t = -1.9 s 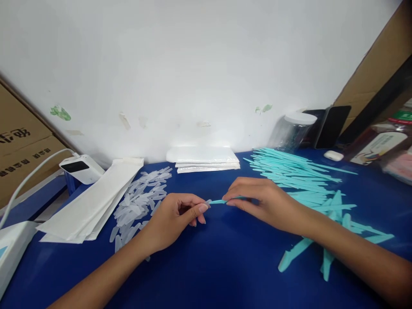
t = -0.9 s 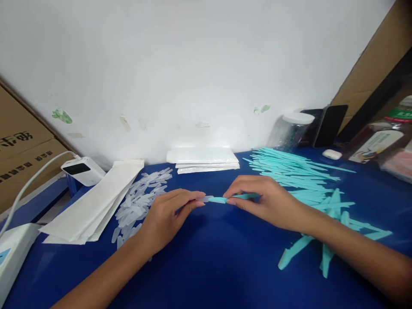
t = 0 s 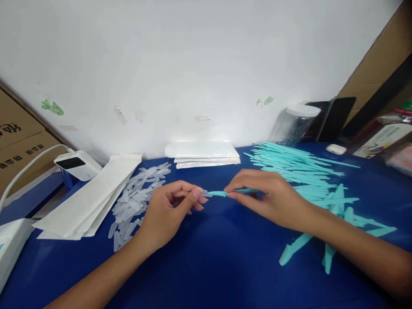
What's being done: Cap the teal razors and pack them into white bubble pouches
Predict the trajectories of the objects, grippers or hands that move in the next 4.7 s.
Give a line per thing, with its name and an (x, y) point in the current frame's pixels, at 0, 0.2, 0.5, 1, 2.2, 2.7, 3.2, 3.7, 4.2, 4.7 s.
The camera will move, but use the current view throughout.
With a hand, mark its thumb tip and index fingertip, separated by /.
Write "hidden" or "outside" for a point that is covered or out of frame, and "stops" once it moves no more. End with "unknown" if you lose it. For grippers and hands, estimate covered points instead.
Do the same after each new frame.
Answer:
teal razor: (232, 193) (232, 198) (226, 202) (228, 187) stops
teal razor: hidden hidden hidden hidden (237, 188) (236, 189) (229, 197) (226, 183) (232, 185) (232, 185)
clear razor cap: (205, 194) (207, 199) (209, 202) (210, 186) stops
clear razor cap: hidden hidden hidden hidden (198, 188) (201, 190) (206, 196) (209, 178) (214, 175) (214, 175)
left hand: (202, 192)/(204, 197) (207, 195)/(206, 201) (213, 201)/(209, 209) (172, 180)/(168, 176) (195, 191)/(198, 188) (196, 193)/(200, 190) (199, 200)/(207, 201) (174, 179)/(180, 170) (176, 189)/(170, 190) (175, 189)/(171, 192)
right hand: (234, 196)/(225, 197) (230, 201)/(220, 195) (225, 207)/(220, 208) (245, 169)/(235, 169) (236, 185)/(232, 190) (234, 187)/(232, 192) (227, 196)/(230, 199) (230, 185)/(222, 183) (257, 162)/(254, 161) (280, 168)/(282, 170)

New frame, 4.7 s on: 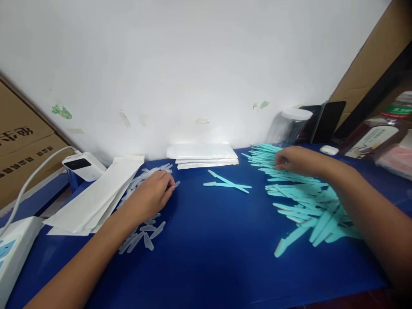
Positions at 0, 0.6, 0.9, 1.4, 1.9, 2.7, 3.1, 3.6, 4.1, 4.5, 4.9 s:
teal razor: hidden (235, 181) (231, 186) (230, 185) (231, 184) (221, 183) stops
teal razor: hidden hidden hidden hidden hidden hidden hidden hidden hidden (234, 182) (230, 190)
clear razor cap: (176, 184) (200, 188) (204, 192) (204, 194) (204, 193) (210, 170) stops
clear razor cap: hidden hidden hidden hidden hidden hidden hidden (175, 181) (191, 184) (200, 189) (204, 196)
left hand: (176, 187)/(172, 191) (198, 190)/(199, 191) (201, 192)/(205, 193) (201, 192)/(205, 191) (203, 193)/(204, 192) (169, 183)/(165, 180) (168, 187)/(164, 190) (177, 178)/(175, 185) (192, 186)/(192, 186) (199, 191)/(198, 192) (205, 197)/(205, 198)
right hand: (275, 167)/(277, 170) (234, 182)/(234, 184) (233, 188)/(229, 187) (235, 188)/(229, 188) (234, 187)/(231, 186) (232, 175)/(226, 174) (266, 145)/(264, 149) (275, 164)/(274, 164) (267, 161)/(273, 161) (232, 185)/(232, 186) (230, 194)/(228, 194)

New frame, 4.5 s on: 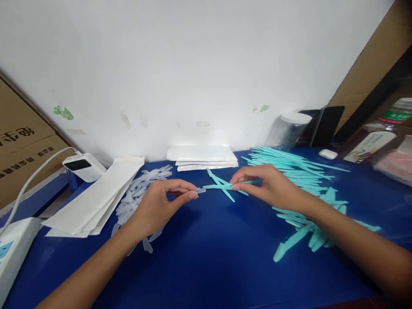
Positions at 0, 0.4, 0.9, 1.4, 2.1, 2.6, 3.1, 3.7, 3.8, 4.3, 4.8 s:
teal razor: (234, 185) (231, 192) (228, 187) (218, 196) stops
teal razor: hidden hidden hidden hidden hidden (231, 184) (231, 185) (225, 194) (223, 186) (222, 193) (222, 193)
clear razor cap: hidden hidden hidden hidden hidden (196, 189) (197, 193) (202, 195) (203, 185) stops
clear razor cap: hidden hidden hidden hidden hidden hidden hidden hidden hidden (156, 203) (169, 195)
left hand: (200, 193)/(199, 194) (206, 199)/(205, 200) (187, 187)/(184, 179) (172, 197)/(163, 200) (182, 184)/(181, 189) (196, 192)/(193, 195) (198, 197)/(195, 199) (199, 192)/(197, 190) (184, 183)/(181, 180) (164, 201)/(162, 204) (180, 194)/(177, 196)
right hand: (233, 187)/(232, 188) (230, 196)/(229, 196) (228, 191)/(222, 187) (258, 155)/(257, 158) (270, 166)/(274, 168) (233, 184)/(234, 187) (235, 183)/(234, 187) (227, 193)/(224, 194) (230, 186)/(224, 186) (255, 154)/(251, 158) (276, 161)/(276, 162)

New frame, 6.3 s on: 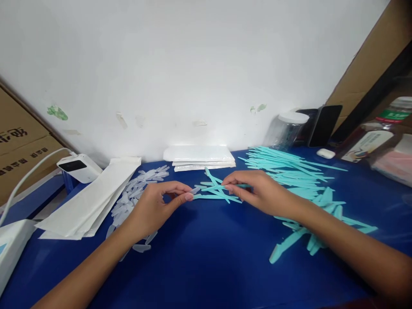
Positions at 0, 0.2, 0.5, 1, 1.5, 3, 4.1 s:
teal razor: (225, 186) (223, 189) (221, 201) (219, 192) hidden hidden hidden
clear razor cap: (196, 191) (199, 193) (203, 203) (201, 185) (201, 185) hidden hidden
clear razor cap: hidden hidden hidden hidden hidden (184, 186) (205, 199)
left hand: (195, 193)/(194, 194) (198, 197)/(197, 200) (205, 205)/(204, 210) (170, 184)/(167, 182) (162, 190)/(154, 188) (187, 188)/(183, 185) (204, 202)/(201, 201)
right hand: (227, 188)/(223, 191) (228, 190)/(220, 191) (221, 201)/(212, 203) (234, 171)/(223, 169) (223, 200)/(218, 183) unknown

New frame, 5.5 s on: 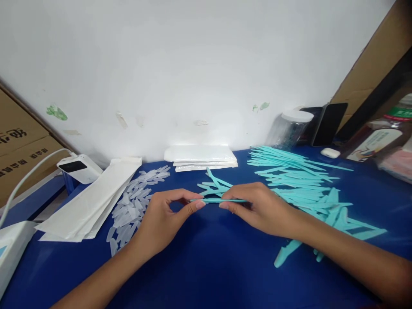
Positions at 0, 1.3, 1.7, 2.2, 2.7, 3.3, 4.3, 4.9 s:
teal razor: (220, 200) (221, 190) hidden hidden hidden hidden hidden hidden
teal razor: hidden hidden (242, 169) (229, 187) (229, 184) (227, 190) (222, 185) hidden
clear razor cap: hidden (178, 189) (190, 188) (200, 196) (196, 189) (201, 196) hidden hidden
left hand: (204, 201)/(202, 194) (178, 190)/(174, 192) (187, 190)/(187, 191) (197, 197)/(197, 197) (196, 195)/(196, 189) (200, 200)/(200, 200) (155, 199)/(149, 196) (177, 187)/(173, 189)
right hand: (222, 201)/(220, 205) (274, 171)/(275, 171) (244, 169)/(246, 171) (231, 188)/(232, 191) (232, 185)/(232, 189) (230, 191)/(231, 195) (258, 149)/(256, 153) (272, 164)/(272, 166)

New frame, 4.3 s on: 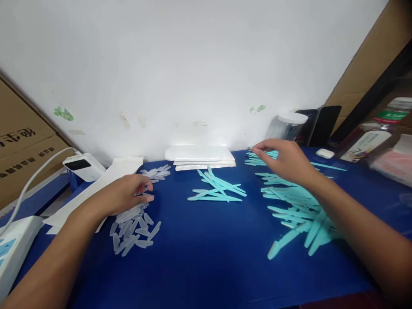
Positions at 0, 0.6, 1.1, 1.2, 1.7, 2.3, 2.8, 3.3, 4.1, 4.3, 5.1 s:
teal razor: hidden hidden hidden hidden hidden (258, 166) (233, 178) (227, 185) (227, 184) (226, 187) (209, 181)
clear razor cap: hidden (175, 183) (184, 183) (185, 181) (186, 183) (188, 186) (194, 186) (199, 191) (198, 191) (199, 193) (190, 178)
left hand: (156, 197)/(150, 194) (177, 185)/(174, 187) (184, 186)/(186, 183) (184, 186)/(186, 183) (185, 188)/(187, 185) (186, 189)/(188, 186) (193, 190)/(192, 190) (197, 195)/(196, 194) (196, 196)/(197, 197) (197, 197)/(198, 198) (160, 220)/(155, 211)
right hand: (254, 150)/(252, 154) (268, 165)/(269, 166) (265, 166)/(266, 167) (265, 166)/(266, 166) (266, 166)/(265, 166) (257, 166)/(260, 171) (232, 179)/(230, 182) (227, 186)/(226, 190) (228, 185)/(228, 190) (227, 186)/(227, 192) (239, 167)/(235, 170)

